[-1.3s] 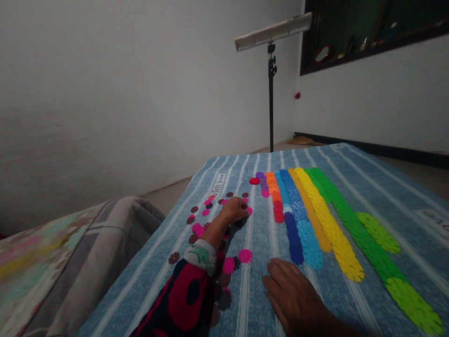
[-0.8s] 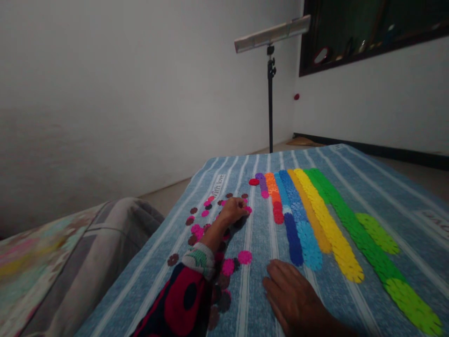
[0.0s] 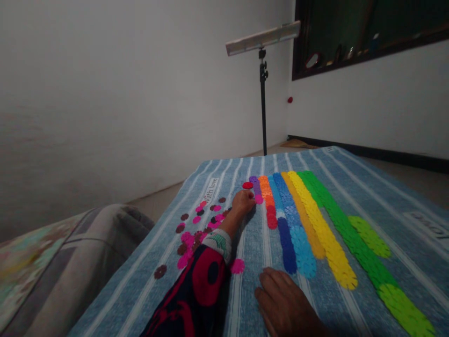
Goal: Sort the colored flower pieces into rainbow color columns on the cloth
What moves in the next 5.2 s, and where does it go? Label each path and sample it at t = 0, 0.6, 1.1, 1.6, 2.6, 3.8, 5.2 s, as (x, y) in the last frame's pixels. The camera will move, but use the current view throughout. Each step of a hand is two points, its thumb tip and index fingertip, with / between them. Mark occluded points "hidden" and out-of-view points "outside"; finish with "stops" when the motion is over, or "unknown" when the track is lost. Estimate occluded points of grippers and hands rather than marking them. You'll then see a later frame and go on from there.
pink flower piece: hidden hidden (240, 206) (214, 203) (218, 210) (257, 200) (260, 204)
left hand: (252, 202)/(254, 200) (229, 206)/(232, 206) (239, 207)/(238, 207) (214, 202)/(212, 204) (217, 212)/(218, 209) (253, 203)/(256, 201) (219, 222)/(219, 219)
right hand: (262, 294)/(258, 299) (263, 299)/(259, 302) (266, 300)/(258, 303) (269, 304)/(258, 307) (268, 304)/(259, 308) (261, 300)/(259, 304) (269, 304)/(259, 305)

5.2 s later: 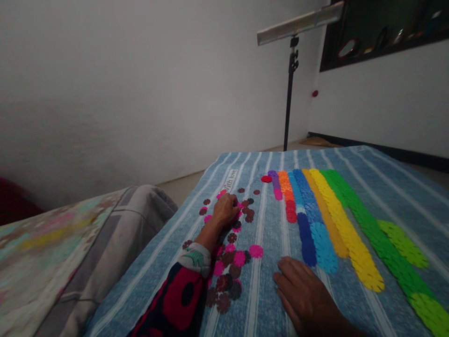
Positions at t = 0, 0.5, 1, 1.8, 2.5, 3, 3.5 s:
pink flower piece: hidden hidden hidden hidden (242, 202) (265, 199) (283, 194)
left hand: (236, 208)/(237, 206) (241, 204)/(240, 204) (241, 196)/(241, 197) (240, 205)/(242, 204) (239, 205)/(237, 204) (260, 202)/(259, 201) (275, 198)/(276, 195)

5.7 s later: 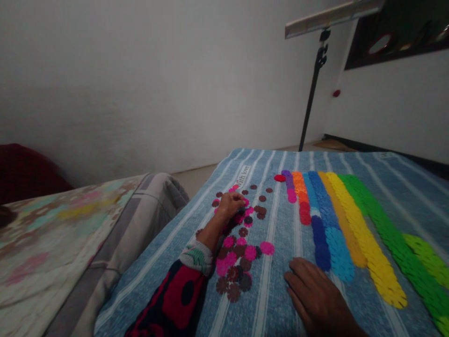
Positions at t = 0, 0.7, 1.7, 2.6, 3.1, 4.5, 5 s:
pink flower piece: (246, 202) hidden (295, 241) (295, 246) stops
light blue flower piece: hidden hidden (296, 251) (319, 207) (318, 207) stops
right hand: (297, 286)/(286, 279) (297, 286)/(285, 279) (307, 251)/(301, 257) (326, 205)/(325, 211) (320, 206)/(322, 205) (317, 205)/(316, 199) (317, 204)/(317, 199)

